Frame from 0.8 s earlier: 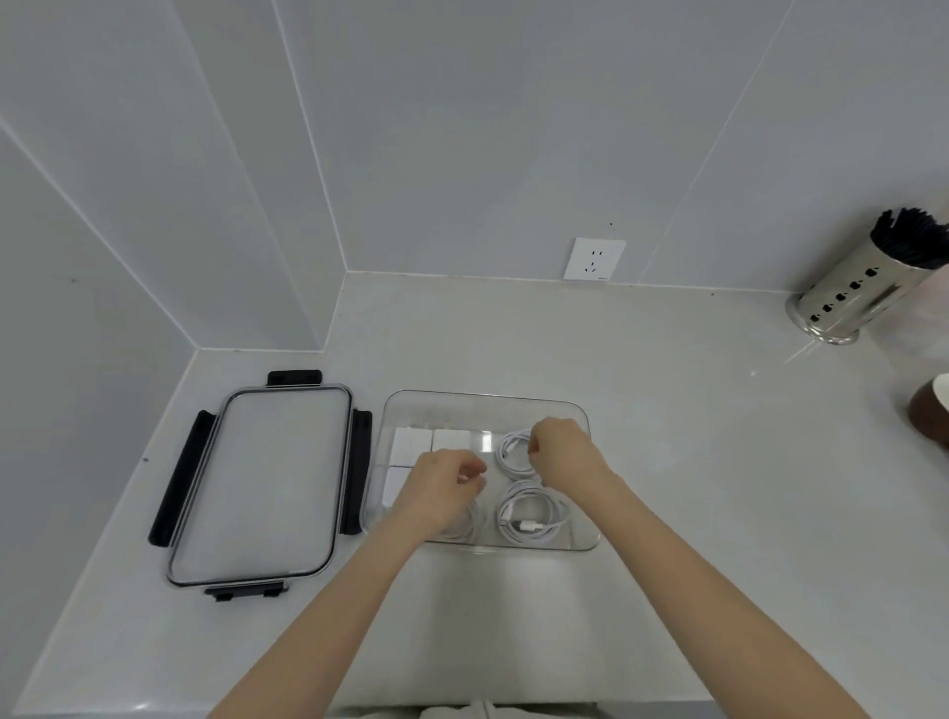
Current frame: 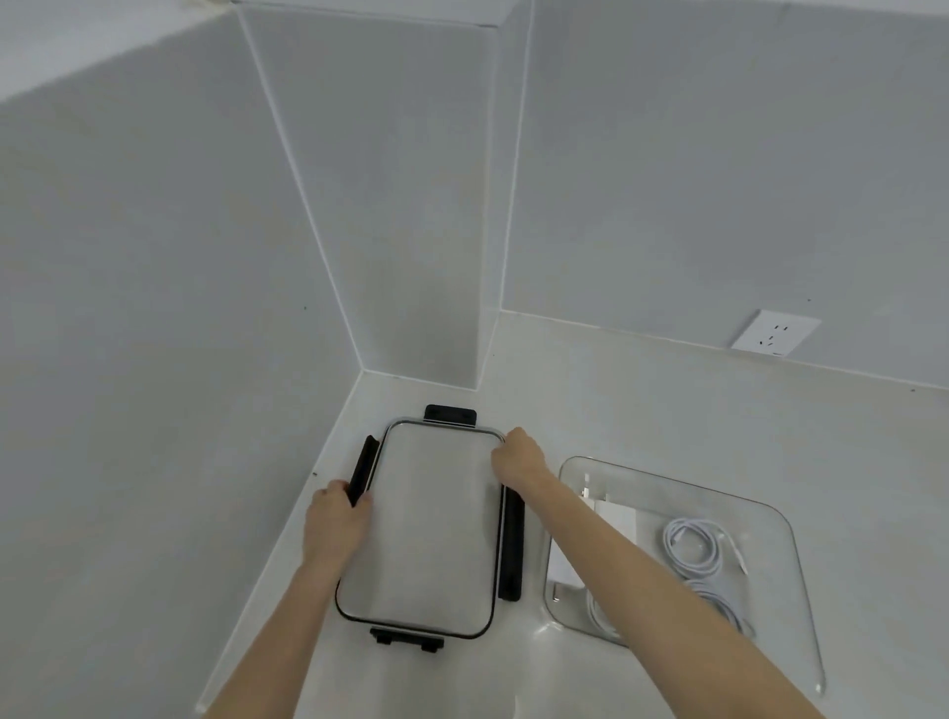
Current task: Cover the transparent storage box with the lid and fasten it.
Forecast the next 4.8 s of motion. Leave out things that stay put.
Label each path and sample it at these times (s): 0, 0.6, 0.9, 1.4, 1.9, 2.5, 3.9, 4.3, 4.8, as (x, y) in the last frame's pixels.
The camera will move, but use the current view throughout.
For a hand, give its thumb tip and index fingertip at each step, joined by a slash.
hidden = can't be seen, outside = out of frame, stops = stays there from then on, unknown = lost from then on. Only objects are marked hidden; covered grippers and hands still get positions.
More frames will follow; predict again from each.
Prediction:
transparent lid with black latches: (429, 526) (436, 452) (533, 404) (738, 484) (723, 539) (690, 572) (682, 568) (690, 571) (681, 568)
left hand: (364, 497)/(350, 497) (394, 420)/(390, 421) (521, 423)/(524, 407) (717, 540)/(671, 449) (577, 479)/(587, 514) (558, 511)/(564, 546) (552, 512)/(547, 547) stops
right hand: (506, 453)/(506, 450) (539, 402)/(532, 408) (650, 357)/(629, 352) (846, 478)/(817, 467) (851, 541)/(847, 553) (813, 581)/(824, 622) (799, 572)/(792, 599) (796, 498)/(810, 483) (680, 453)/(682, 468)

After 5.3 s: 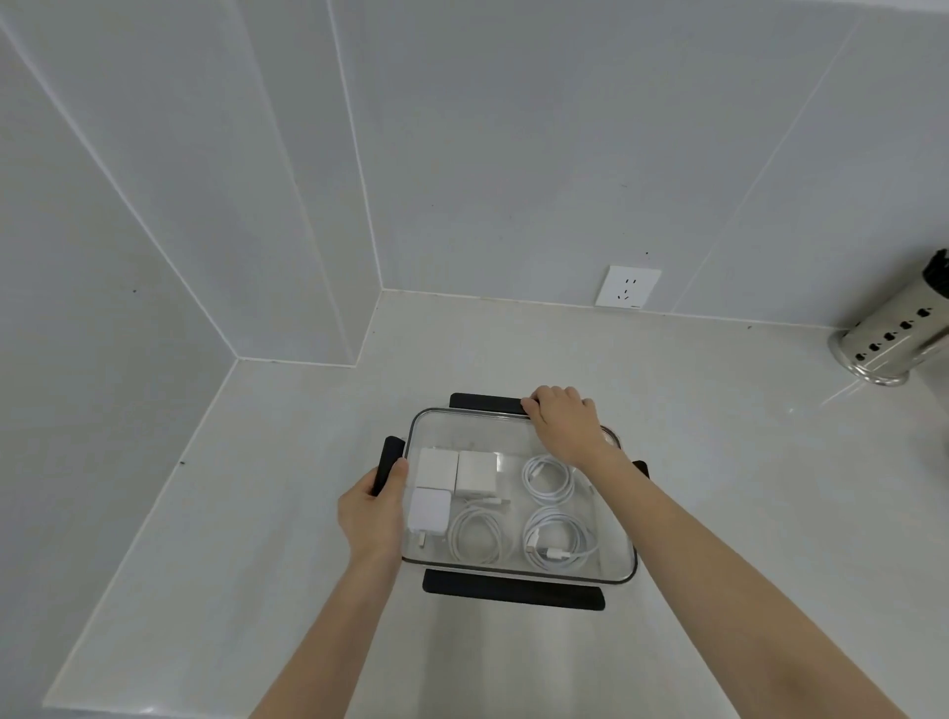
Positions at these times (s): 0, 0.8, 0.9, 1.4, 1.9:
left hand: (404, 462)/(399, 492) (410, 462)/(418, 465) (408, 462)/(411, 480) (400, 464)/(414, 474) (510, 596)/(502, 493)
right hand: (531, 397)/(536, 402) (614, 490)/(618, 466) (619, 489)/(618, 465) (621, 491)/(625, 465) (528, 423)/(526, 396)

